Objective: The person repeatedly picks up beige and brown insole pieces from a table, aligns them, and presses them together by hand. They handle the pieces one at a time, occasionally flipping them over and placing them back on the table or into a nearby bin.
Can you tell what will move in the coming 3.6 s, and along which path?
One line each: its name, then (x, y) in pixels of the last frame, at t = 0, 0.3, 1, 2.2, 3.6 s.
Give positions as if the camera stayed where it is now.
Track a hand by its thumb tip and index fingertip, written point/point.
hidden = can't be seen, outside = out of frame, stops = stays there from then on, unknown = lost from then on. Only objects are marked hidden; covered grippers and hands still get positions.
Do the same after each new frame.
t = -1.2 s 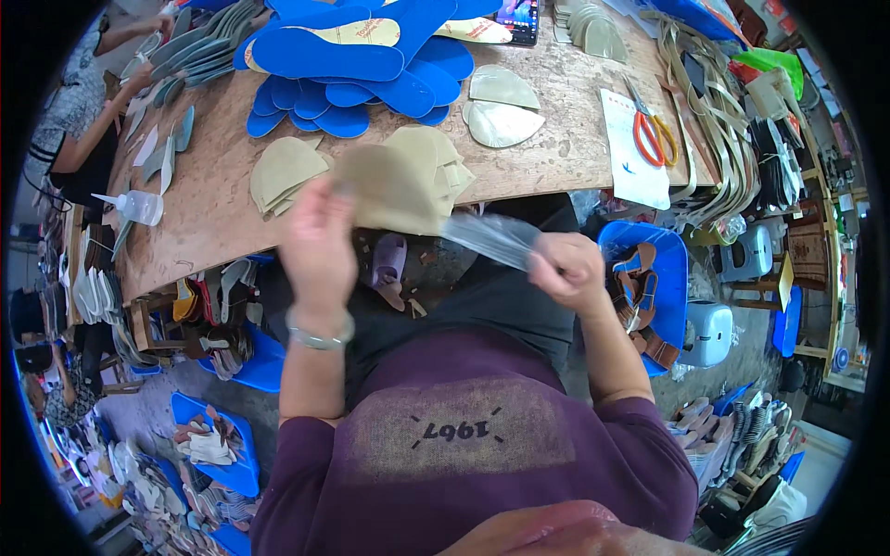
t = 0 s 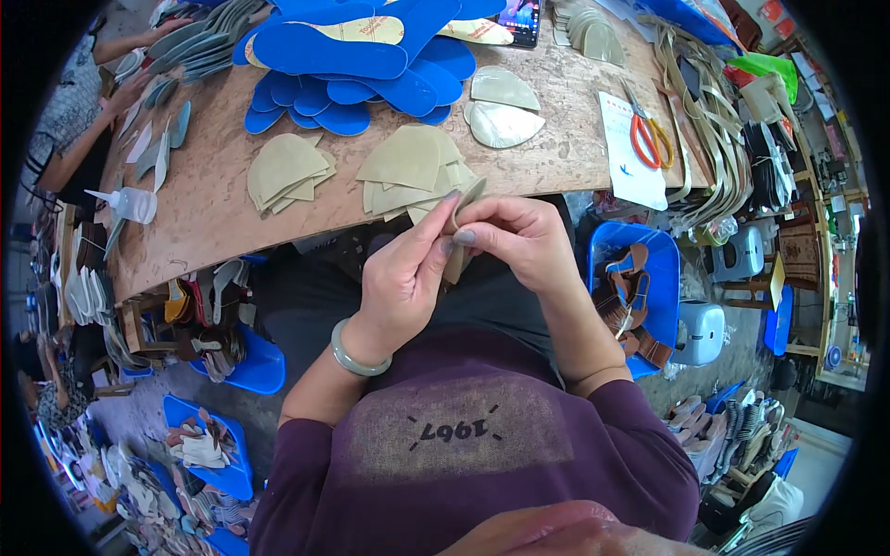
beige half-round insole piece: (460, 227) (457, 227) (462, 216) (451, 205) (355, 222)
left hand: (455, 249)/(448, 200) (453, 244)/(458, 192) (452, 244)/(458, 190) (430, 216)/(430, 209) (323, 219)/(336, 215)
right hand: (465, 227)/(456, 224) (460, 220)/(452, 220) (469, 223)/(460, 221) (464, 216)/(458, 217) (576, 251)/(587, 256)

